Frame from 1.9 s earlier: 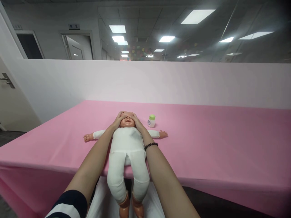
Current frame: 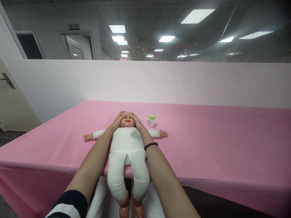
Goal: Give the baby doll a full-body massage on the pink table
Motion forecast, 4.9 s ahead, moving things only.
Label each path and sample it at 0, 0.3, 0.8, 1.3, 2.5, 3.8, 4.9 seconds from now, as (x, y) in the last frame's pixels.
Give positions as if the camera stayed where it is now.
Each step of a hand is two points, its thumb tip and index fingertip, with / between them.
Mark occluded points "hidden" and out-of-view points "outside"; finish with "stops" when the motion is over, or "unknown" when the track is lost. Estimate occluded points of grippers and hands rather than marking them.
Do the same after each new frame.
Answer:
left hand: (127, 114)/(126, 112) (127, 115)/(126, 112) (127, 116)/(126, 112) (128, 125)/(126, 111) stops
right hand: (130, 116)/(129, 112) (130, 116)/(130, 112) (130, 116)/(130, 112) (127, 125)/(133, 111) (128, 125)/(134, 111) (129, 123)/(134, 112) (131, 123)/(133, 112)

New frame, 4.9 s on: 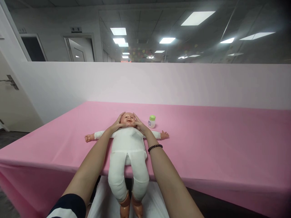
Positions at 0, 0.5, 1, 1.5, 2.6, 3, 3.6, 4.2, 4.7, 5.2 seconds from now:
left hand: (128, 125)/(125, 112) (129, 124)/(125, 112) (128, 124)/(125, 112) (129, 125)/(125, 112) (129, 125)/(125, 112) (128, 124)/(125, 112) (126, 124)/(125, 112) (126, 122)/(123, 112) (126, 119)/(121, 111) (131, 109)/(136, 108)
right hand: (132, 124)/(134, 113) (130, 125)/(134, 113) (131, 124)/(134, 113) (130, 125)/(134, 112) (129, 125)/(134, 112) (130, 125)/(134, 112) (131, 124)/(134, 113) (130, 121)/(133, 112) (130, 118)/(131, 114) (147, 121)/(147, 116)

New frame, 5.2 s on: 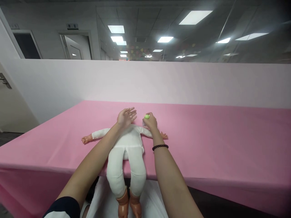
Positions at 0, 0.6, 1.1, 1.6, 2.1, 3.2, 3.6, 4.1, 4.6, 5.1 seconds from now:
left hand: (130, 108)/(135, 108) (128, 112)/(138, 119) (128, 112)/(138, 118) (131, 129)/(133, 122) (129, 137)/(130, 130) (126, 141)/(127, 131) (125, 139)/(121, 130) (125, 141)/(129, 132) (123, 138)/(119, 130) (124, 140)/(128, 134)
right hand: (145, 121)/(146, 115) (144, 111)/(140, 111) (142, 115)/(139, 116) (128, 130)/(124, 120) (127, 137)/(124, 127) (128, 139)/(127, 131) (129, 138)/(132, 129) (130, 139)/(128, 131) (130, 138)/(135, 130) (129, 139)/(126, 134)

